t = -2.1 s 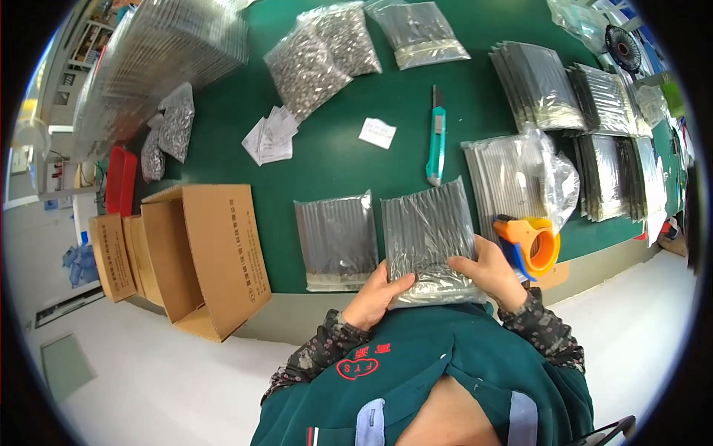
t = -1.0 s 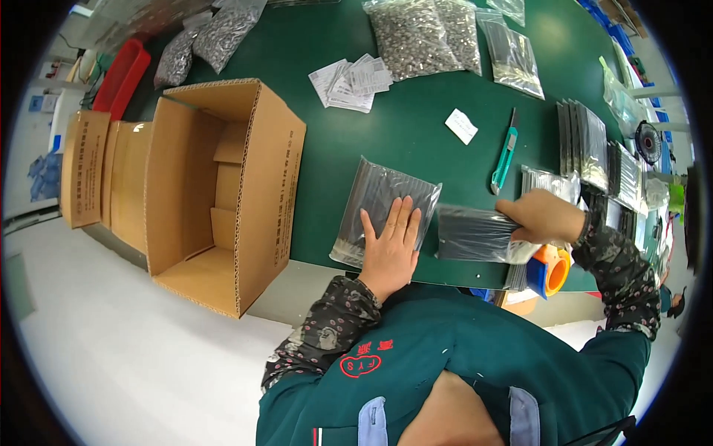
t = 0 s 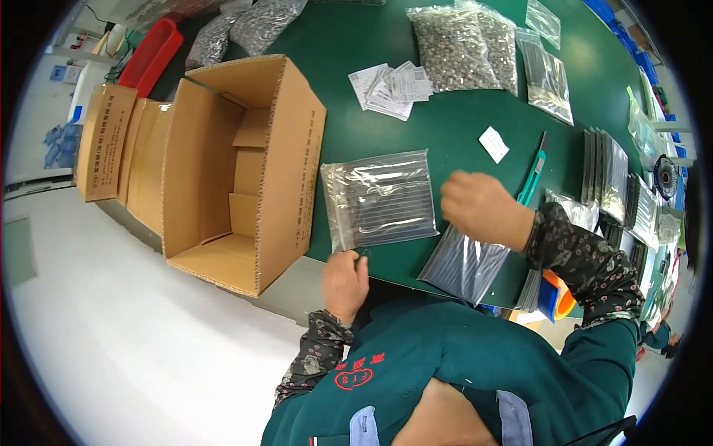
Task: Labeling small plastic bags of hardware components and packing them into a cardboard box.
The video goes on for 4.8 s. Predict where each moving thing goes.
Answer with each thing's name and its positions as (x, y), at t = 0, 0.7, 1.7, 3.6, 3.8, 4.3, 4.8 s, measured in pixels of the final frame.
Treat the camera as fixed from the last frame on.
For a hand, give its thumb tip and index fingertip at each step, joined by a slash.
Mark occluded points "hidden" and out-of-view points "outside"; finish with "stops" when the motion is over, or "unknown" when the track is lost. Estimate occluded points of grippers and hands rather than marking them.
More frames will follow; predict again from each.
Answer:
clear bags of dark rods: (379, 201) (376, 180) (341, 201) stops
clear bags of dark rods: (466, 262) (466, 262) (460, 250) (409, 244) stops
open cardboard box: (239, 173) (239, 173) (239, 173) (230, 152) (225, 148) (130, 153) (107, 175)
left hand: (360, 261)/(354, 251) (360, 196)/(337, 184) (405, 187)/(404, 168) (234, 243)/(199, 236) (214, 236)/(196, 225) (102, 274)/(99, 246) (94, 283)/(85, 257)
right hand: (456, 223)/(457, 216) (413, 208)/(437, 198) (479, 242)/(507, 230) (254, 80)/(285, 34) (241, 94)/(259, 53) (131, 108)/(146, 60) (204, 128)/(227, 65)

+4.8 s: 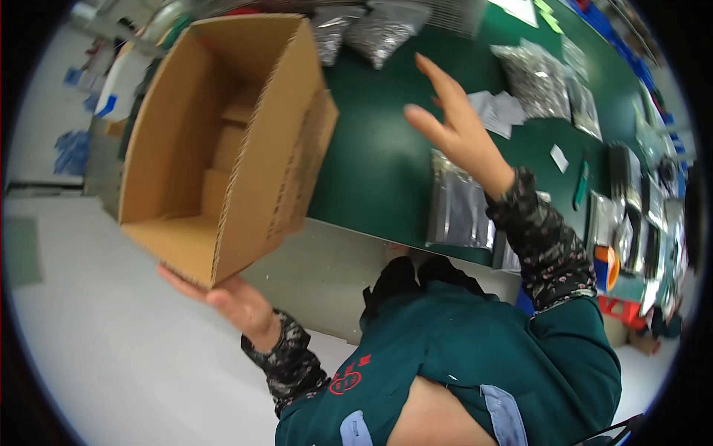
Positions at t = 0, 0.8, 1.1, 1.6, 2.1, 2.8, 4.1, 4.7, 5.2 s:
clear bags of dark rods: (459, 205) (454, 194) (440, 199) (385, 186) (374, 172) (378, 185) stops
clear bags of dark rods: (508, 248) (517, 234) (512, 234) (470, 212) (477, 209) stops
clear bags of dark rods: (627, 175) (627, 175) (627, 175) (627, 175) (627, 175) (627, 175) (616, 193) (539, 233) (507, 233)
open cardboard box: (225, 147) (242, 145) stops
left hand: (197, 299)/(164, 260) (494, 242)/(498, 232) (472, 246)/(471, 241) (421, 230)/(421, 226) (405, 219)/(408, 214) (487, 239)/(490, 235) (615, 180)/(601, 174) (534, 263)/(531, 274) (490, 270)/(492, 277)
right hand: (413, 119)/(428, 68) (515, 247)/(548, 233) (513, 237)/(540, 235) (469, 223)/(500, 219) (492, 241)/(506, 227) (632, 199)/(624, 199) (625, 204)/(613, 206) (544, 207)/(547, 196) (517, 200)/(521, 184)

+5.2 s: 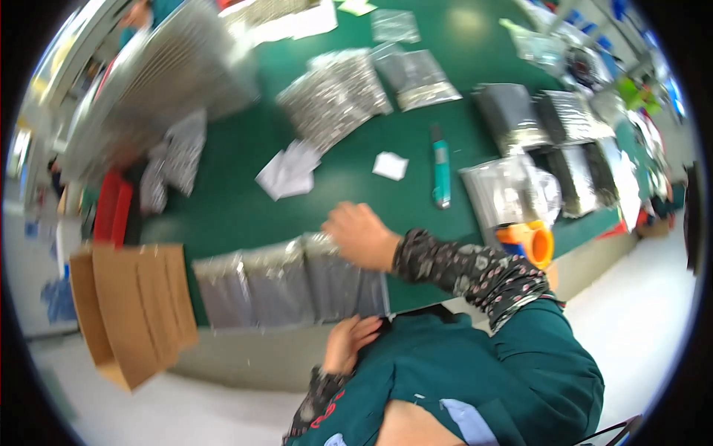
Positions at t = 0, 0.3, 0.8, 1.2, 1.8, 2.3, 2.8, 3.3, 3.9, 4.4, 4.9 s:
clear bags of dark rods: (511, 116) (511, 116) (512, 119) (510, 132) (462, 190) (420, 257) stops
bunch of white printed labels: (296, 164) (296, 164) (296, 164) (296, 164) (296, 164) (296, 164) (296, 164) (297, 158) (289, 173) (356, 276) (374, 276)
left hand: (352, 318)/(365, 319) (357, 261)/(360, 256) (496, 98)/(487, 77) (494, 121)/(476, 107) (463, 235)/(462, 236) (456, 306)/(465, 311) (352, 293)/(356, 283) (300, 174)/(285, 155) (288, 176)/(291, 169) (337, 267)/(347, 269) (357, 265)/(364, 270)
right hand: (338, 243)/(334, 225) (462, 164)/(462, 146) (530, 137)/(516, 154) (530, 138)/(519, 151) (463, 159)/(470, 146) (405, 236)/(410, 220) (403, 252)/(394, 212) (404, 266)/(396, 232) (402, 260)/(401, 230) (366, 263)/(371, 267) (385, 266)/(392, 273)

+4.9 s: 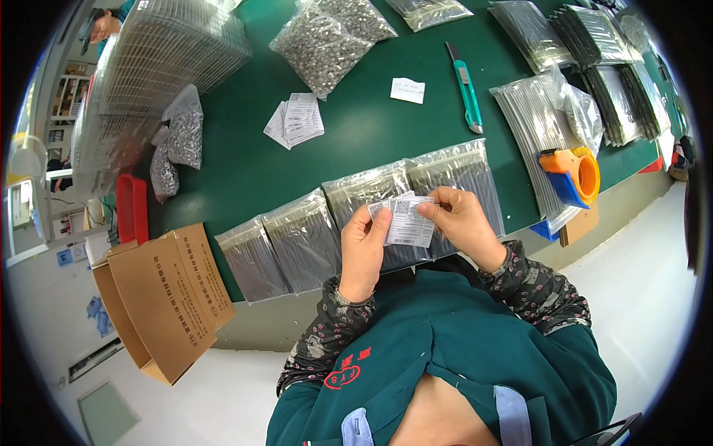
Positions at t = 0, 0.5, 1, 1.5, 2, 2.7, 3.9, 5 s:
bunch of white printed labels: (405, 220) (405, 212) (404, 210) (384, 217) (385, 215) (377, 217) (342, 247) (333, 253)
white printed label: hidden hidden (439, 213) (451, 204) (449, 207) (450, 209) (458, 192) (458, 201)
left hand: (385, 208)/(394, 213) (385, 204)/(392, 202) (388, 203)/(394, 202) (359, 212)/(366, 209) (357, 210)/(363, 207) (348, 212)/(354, 208) (320, 240)/(327, 238) (323, 245)/(331, 243)
right hand: (417, 207)/(426, 214) (459, 197)/(461, 200) (456, 201)/(460, 201) (466, 197)/(472, 178) (503, 255)/(504, 222) (456, 206)/(454, 187) (434, 233)/(458, 200) (389, 241)/(394, 240)

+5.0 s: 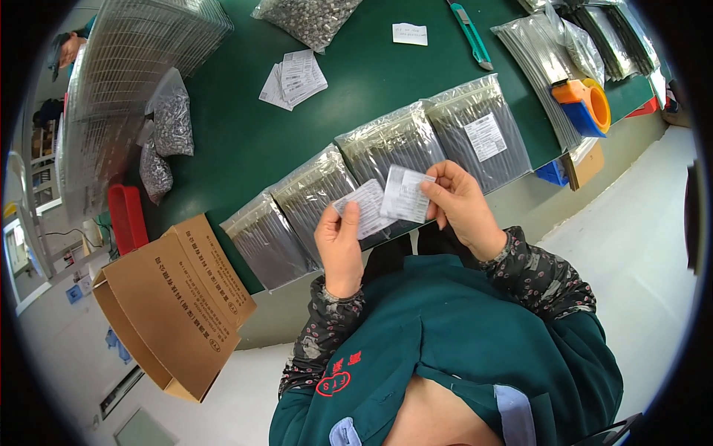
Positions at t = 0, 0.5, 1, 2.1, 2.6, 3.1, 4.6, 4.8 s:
bunch of white printed labels: (363, 210) (338, 219) (334, 223) (334, 234) (325, 248) (323, 258) (283, 246) (293, 246)
white printed label: (407, 194) (422, 173) (402, 170) (484, 138) stops
left hand: (349, 205)/(357, 201) (320, 215)/(329, 213) (316, 217)/(325, 215) (323, 238)/(328, 245) (295, 243)/(319, 241) (296, 249)/(321, 247) (270, 249)/(284, 253) (280, 248)/(293, 253)
right hand: (421, 188)/(425, 188) (431, 218)/(426, 189) (399, 209)/(400, 170) (338, 224)/(348, 222) (331, 228)/(340, 230) (329, 237)/(337, 238) (354, 250)/(325, 218) (323, 254)/(317, 216)

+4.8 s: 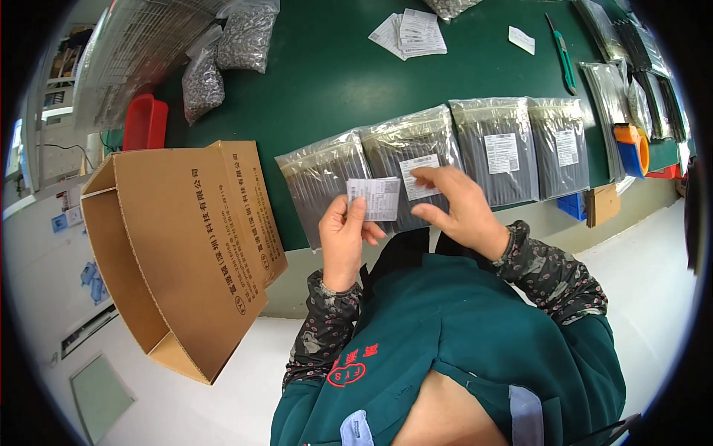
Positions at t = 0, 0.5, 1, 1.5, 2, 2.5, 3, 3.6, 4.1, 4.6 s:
bunch of white printed labels: (373, 200) (399, 215) (403, 222) (405, 223) (406, 227) (406, 229) (358, 219) (334, 269) (338, 267) (337, 261)
white printed label: hidden hidden hidden hidden hidden hidden (391, 203) (338, 188) (351, 182) (337, 197)
left hand: (358, 198)/(369, 207) (367, 204)/(387, 217) (373, 207)/(395, 217) (378, 209)/(397, 218) (377, 210)/(402, 219) (381, 212)/(403, 218) (340, 218)/(356, 222) (314, 279)/(327, 274) (318, 275)/(332, 271) (316, 269)/(330, 267)
right hand: (414, 213)/(415, 172) (412, 202)/(415, 206) (416, 207)/(418, 210) (419, 207)/(419, 211) (419, 209)/(419, 214) (418, 212)/(417, 214) (399, 204)/(405, 207) (348, 179)/(365, 177) (360, 191)/(366, 196) (344, 217)/(347, 180)

